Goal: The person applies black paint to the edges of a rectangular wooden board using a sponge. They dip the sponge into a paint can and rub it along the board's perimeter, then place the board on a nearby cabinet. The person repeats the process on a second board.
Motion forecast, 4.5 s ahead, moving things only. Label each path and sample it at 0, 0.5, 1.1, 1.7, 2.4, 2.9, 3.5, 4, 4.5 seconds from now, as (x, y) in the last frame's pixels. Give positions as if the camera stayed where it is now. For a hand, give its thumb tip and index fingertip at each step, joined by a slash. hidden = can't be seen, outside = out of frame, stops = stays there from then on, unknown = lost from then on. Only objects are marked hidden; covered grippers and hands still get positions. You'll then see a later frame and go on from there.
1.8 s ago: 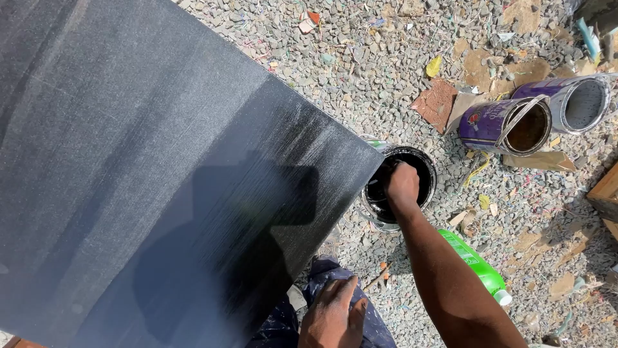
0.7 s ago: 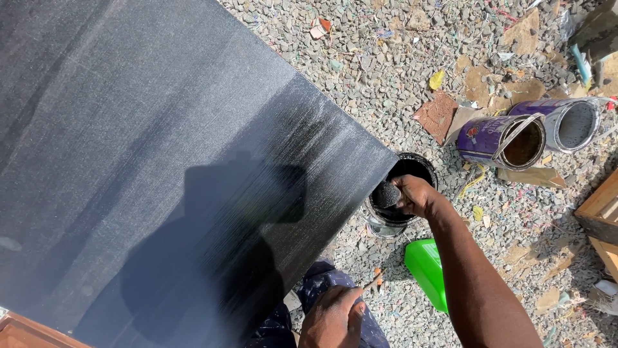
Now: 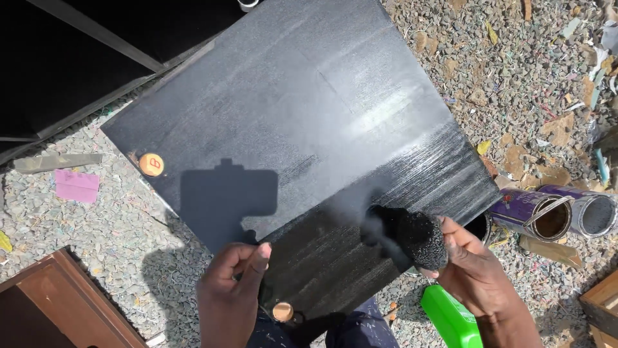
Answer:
paint-soaked black sponge: (423, 241) (319, 190) (444, 119) (366, 159) (390, 120) (200, 246) (264, 185) (391, 255) (455, 225)
black painted board: (304, 155) (319, 157) (316, 150) (320, 158) (323, 158) (333, 159) (331, 160) (312, 156) (312, 156)
left hand: (265, 251)/(267, 262) (197, 192)/(138, 174) (211, 192)/(135, 177) (216, 197)/(156, 189) (221, 196)/(150, 185) (229, 198)/(193, 203) (227, 200)/(154, 192) (203, 221)/(210, 213) (465, 315)/(453, 295)
right hand: (444, 244)/(432, 222) (319, 206)/(323, 201) (443, 118)/(441, 114) (372, 169)/(370, 165) (394, 124)/(393, 126) (197, 260)/(197, 254) (259, 195)/(268, 192) (395, 259)/(405, 252) (453, 223)/(456, 219)

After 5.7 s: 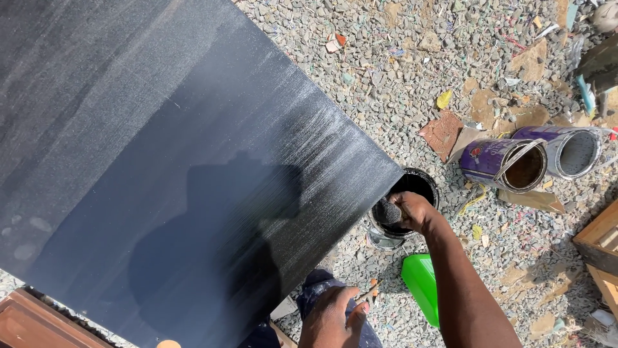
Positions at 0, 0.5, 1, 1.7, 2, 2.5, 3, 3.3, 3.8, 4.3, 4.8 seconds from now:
paint-soaked black sponge: (387, 211) (395, 211) (347, 238) (71, 151) (87, 139) outside (123, 147) (150, 72) (186, 20) (45, 160) (3, 175)
black painted board: (169, 169) (169, 169) (169, 169) (83, 171) (152, 166) (162, 165) (152, 163) (144, 155) (105, 154) (123, 155) (107, 156)
left hand: (366, 301)/(357, 287) (371, 339)/(366, 338) (50, 280)/(63, 268) outside outside (4, 165)/outside outside outside outside outside outside
right hand: (394, 200)/(390, 202) (396, 200)/(392, 203) (361, 239)/(338, 233) (64, 154)/(80, 139) (82, 141)/(95, 129) outside (128, 163)/(129, 158) (151, 76)/(152, 67) (187, 11)/(194, 14) (55, 172)/(54, 174) (8, 193)/(13, 199)

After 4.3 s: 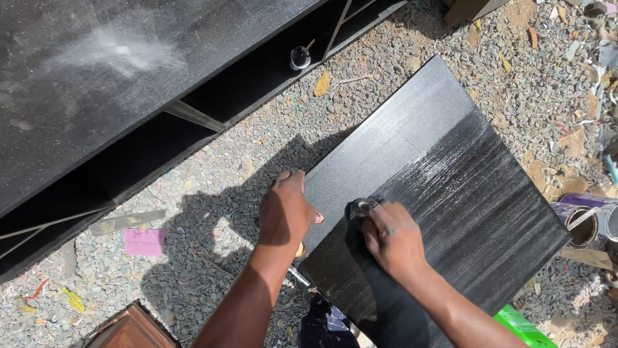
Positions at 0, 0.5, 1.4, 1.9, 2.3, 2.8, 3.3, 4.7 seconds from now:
paint-soaked black sponge: (362, 212) (344, 221) (333, 203) (385, 141) (307, 208) (440, 46) (283, 246) (573, 287)
left hand: (301, 206)/(300, 172) (328, 202)/(301, 177) (305, 187)/(306, 183) (293, 171)/(311, 187) (275, 161)/(311, 187) (271, 175)/(305, 189) (196, 224)/(267, 232) (362, 311)/(334, 299)
right hand: (371, 220)/(370, 222) (348, 234)/(356, 238) (343, 216)/(345, 214) (389, 146)/(391, 137) (314, 220)/(316, 217) (455, 42)/(453, 34) (287, 258)/(292, 246) (565, 305)/(580, 279)

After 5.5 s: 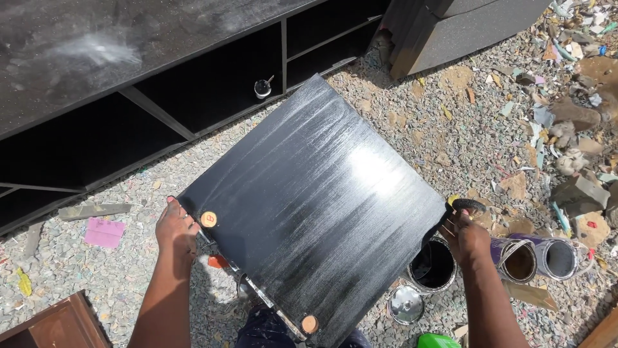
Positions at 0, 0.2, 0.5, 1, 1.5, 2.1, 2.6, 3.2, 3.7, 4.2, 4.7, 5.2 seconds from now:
paint-soaked black sponge: (466, 206) (472, 209) (472, 208) (461, 135) (398, 58) (370, 8) (291, 156) (364, 249) (430, 312) (398, 323) (350, 329) (330, 307)
black painted board: (314, 203) (317, 212) (321, 209) (289, 148) (252, 66) outside stops
left hand: (171, 209)/(174, 205) (171, 206)/(183, 213) (179, 235)/(167, 220) (70, 122)/(113, 118) outside/(85, 14) outside (214, 84)/(243, 101) (285, 196)/(288, 196) (361, 298)/(377, 312) (357, 310)/(357, 307) (309, 300)/(311, 313) (293, 288)/(297, 298)
right hand: (466, 213)/(455, 221) (469, 214)/(463, 214) (459, 221)/(454, 216) (449, 151)/(446, 144) (389, 66)/(385, 69) (364, 17)/(355, 17) (278, 152)/(288, 153) (347, 256)/(368, 240) (439, 316)/(438, 305) (420, 322)/(407, 310) (372, 334)/(367, 325) (342, 314)/(343, 301)

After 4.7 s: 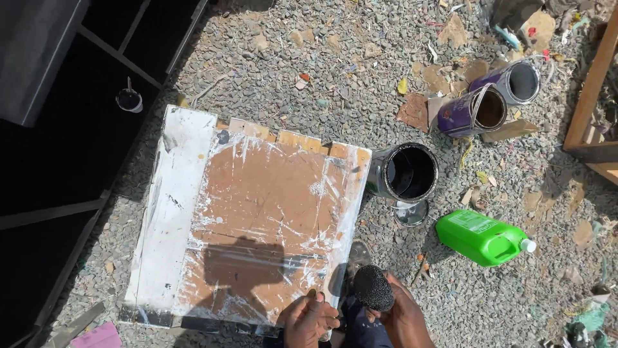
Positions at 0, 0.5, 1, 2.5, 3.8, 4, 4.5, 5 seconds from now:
paint-soaked black sponge: (374, 288) (343, 285) (392, 274) (344, 347) outside (343, 347) outside outside
left hand: (319, 295)/(328, 302) (296, 296)/(308, 296) (300, 298)/(304, 290) (364, 347)/(374, 334) (364, 336)/(361, 326) (358, 329)/(355, 320) (358, 341)/(354, 330) outside
right hand: (396, 282)/(388, 272) (358, 287)/(353, 269) (402, 268)/(384, 260) outside outside outside outside outside

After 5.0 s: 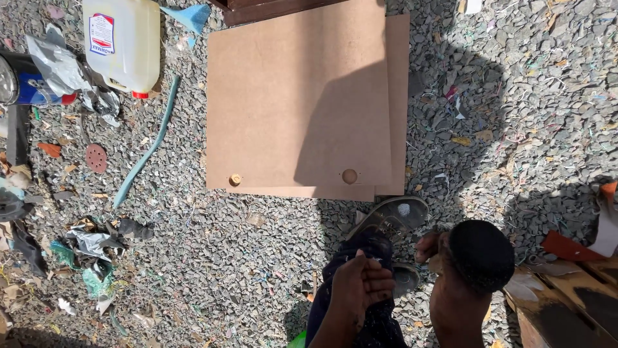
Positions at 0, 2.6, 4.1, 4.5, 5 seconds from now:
paint-soaked black sponge: (480, 255) hidden outside outside outside
unpainted brown board: (299, 102) outside outside outside outside
left hand: (364, 254)/(381, 267) outside outside outside outside

